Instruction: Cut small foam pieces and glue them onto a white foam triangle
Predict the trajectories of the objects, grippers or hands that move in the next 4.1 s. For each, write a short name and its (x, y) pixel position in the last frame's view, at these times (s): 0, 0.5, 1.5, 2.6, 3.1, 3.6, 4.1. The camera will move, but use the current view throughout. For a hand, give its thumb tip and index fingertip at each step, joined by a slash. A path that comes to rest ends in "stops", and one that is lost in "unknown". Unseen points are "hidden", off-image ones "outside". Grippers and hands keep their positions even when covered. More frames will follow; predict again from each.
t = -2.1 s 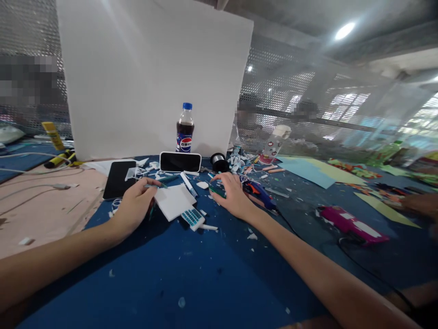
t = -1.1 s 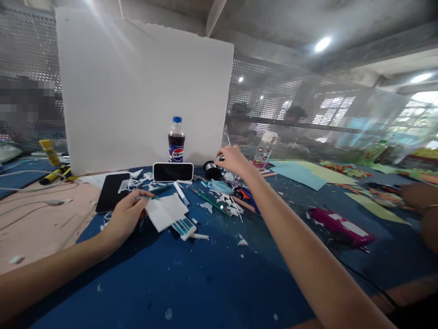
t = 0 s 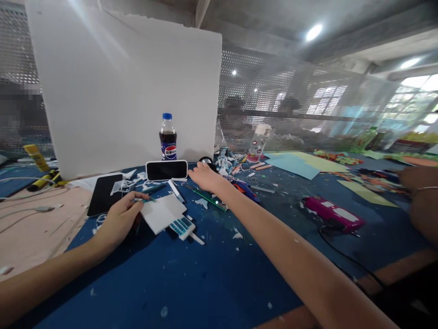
white foam sheet: (163, 212) (163, 212) (157, 197) (145, 184) (147, 186) (145, 184) (163, 211)
small foam piece with blue tiles: (183, 228) (183, 228) (179, 209) (167, 187) (170, 190) (167, 186) (180, 231)
short white foam strip: (198, 239) (198, 239) (198, 239) (182, 236) hidden hidden hidden
left hand: (145, 202)/(148, 200) (146, 203)/(148, 201) (133, 193)/(137, 188) (129, 192)/(128, 186) (130, 191)/(129, 184) (129, 192)/(127, 184) (146, 201)/(151, 194)
right hand: (199, 178)/(191, 176) (207, 190)/(194, 182) (205, 203)/(206, 200) (180, 233)/(178, 231) (162, 230)/(177, 226) (188, 178)/(195, 191) (199, 190)/(199, 183)

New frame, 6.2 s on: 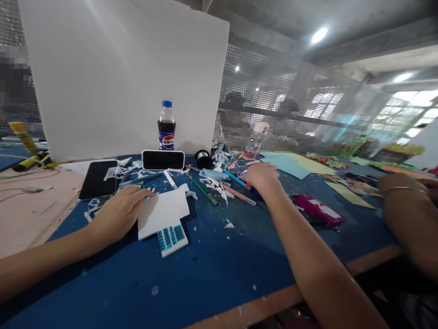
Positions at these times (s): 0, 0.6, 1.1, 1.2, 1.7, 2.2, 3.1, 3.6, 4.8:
white foam sheet: (163, 212) (165, 212) (167, 213) (169, 213) (166, 214) (157, 242) (159, 231) (163, 263) (178, 229)
small foam piece with blue tiles: (172, 239) (170, 238) (172, 234) (173, 234) (175, 236) (188, 247) (190, 235) (181, 225) (169, 205)
green craft knife: (204, 191) (201, 179) (199, 185) (194, 183) (196, 202) (180, 203) (185, 197) (189, 185) hidden
left hand: (141, 196)/(153, 196) (154, 213)/(169, 198) (158, 218)/(170, 199) (158, 217)/(171, 202) (157, 216)/(169, 202) (152, 220)/(163, 211) (152, 221)/(169, 194) (148, 223)/(158, 218) (166, 269)/(172, 194)

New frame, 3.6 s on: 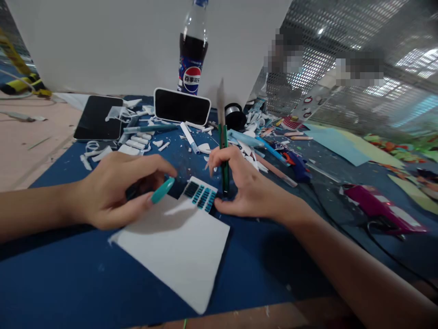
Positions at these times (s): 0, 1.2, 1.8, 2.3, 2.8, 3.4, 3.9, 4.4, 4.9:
white foam sheet: (177, 245) (200, 202) (188, 228) stops
small foam piece with blue tiles: (201, 195) (188, 168) (189, 182) stops
green craft knife: (223, 144) hidden (225, 161) (229, 160) (223, 171) (224, 175) stops
left hand: (158, 188)/(173, 183) (179, 246)/(194, 153) (174, 259)/(208, 197) (154, 278)/(205, 200) (144, 266)/(203, 202) (151, 262)/(205, 201) (150, 258)/(205, 199) (149, 261)/(201, 199) (152, 262)/(202, 200)
right hand: (218, 193)/(213, 175) (231, 154)/(217, 143) (225, 168)/(210, 156) (223, 166)/(217, 160) (234, 175)/(206, 166) (240, 178)/(209, 173) (239, 178)/(209, 173) (237, 179)/(210, 174) (242, 181)/(212, 174)

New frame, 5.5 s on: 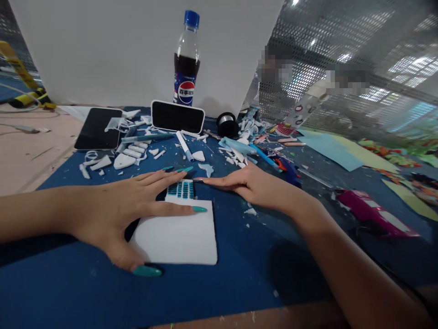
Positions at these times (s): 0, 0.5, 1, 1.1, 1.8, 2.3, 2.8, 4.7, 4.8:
left hand: (139, 266)/(192, 206) (139, 266)/(192, 205) (135, 263)/(192, 207) (133, 262)/(193, 207) (135, 264)/(193, 207) (137, 264)/(193, 204) (146, 257)/(190, 197) stops

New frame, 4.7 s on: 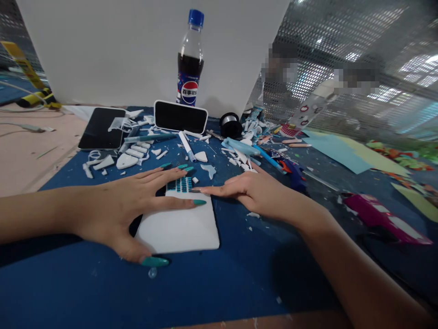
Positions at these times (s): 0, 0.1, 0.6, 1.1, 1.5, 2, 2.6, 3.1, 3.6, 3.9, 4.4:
small foam piece with blue tiles: (180, 185) (180, 185) (180, 185) (180, 185) (181, 179) (186, 179) (184, 184) (177, 182) (177, 182) (178, 182) (192, 177)
green craft knife: (216, 192) (215, 192) (218, 189) (215, 174) (206, 167) (216, 157) (221, 171) (196, 199) (202, 193) (203, 195) (221, 166)
left hand: (147, 257)/(193, 199) (146, 259)/(193, 201) (149, 255)/(193, 198) (147, 261)/(195, 201) (146, 255)/(196, 186) (150, 260)/(170, 204) (162, 209)/(176, 188) (173, 189)/(163, 202) (175, 188)/(168, 200) (174, 191)/(167, 203) (160, 156)/(151, 176)
right hand: (239, 195)/(202, 190) (238, 195)/(202, 191) (240, 191)/(205, 190) (229, 180)/(203, 165) (200, 174)/(198, 157) (192, 177)/(208, 177) (194, 184)/(214, 171) (163, 216)/(195, 185) (172, 199)/(202, 183) (174, 198)/(202, 183) (195, 173)/(218, 167)

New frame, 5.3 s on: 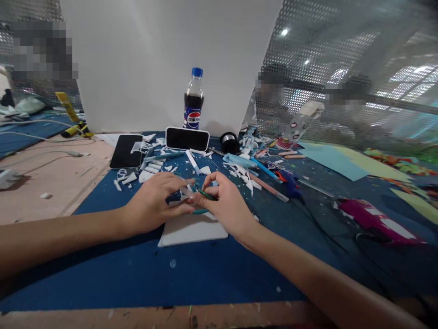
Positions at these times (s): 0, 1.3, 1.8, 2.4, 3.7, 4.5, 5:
green craft knife: (206, 194) (209, 195) (207, 196) (216, 179) (202, 189) (197, 190) (200, 193)
left hand: (194, 206)/(194, 193) (191, 205)/(191, 192) (192, 211)/(190, 191) (186, 195)/(189, 179) (185, 194)/(190, 180) (186, 200)/(191, 185) (187, 202)/(192, 185)
right hand: (185, 195)/(206, 188) (186, 202)/(205, 188) (184, 202)/(201, 190) (212, 181)/(216, 182) (205, 192)/(209, 202) (205, 195)/(208, 204) (205, 197)/(208, 206)

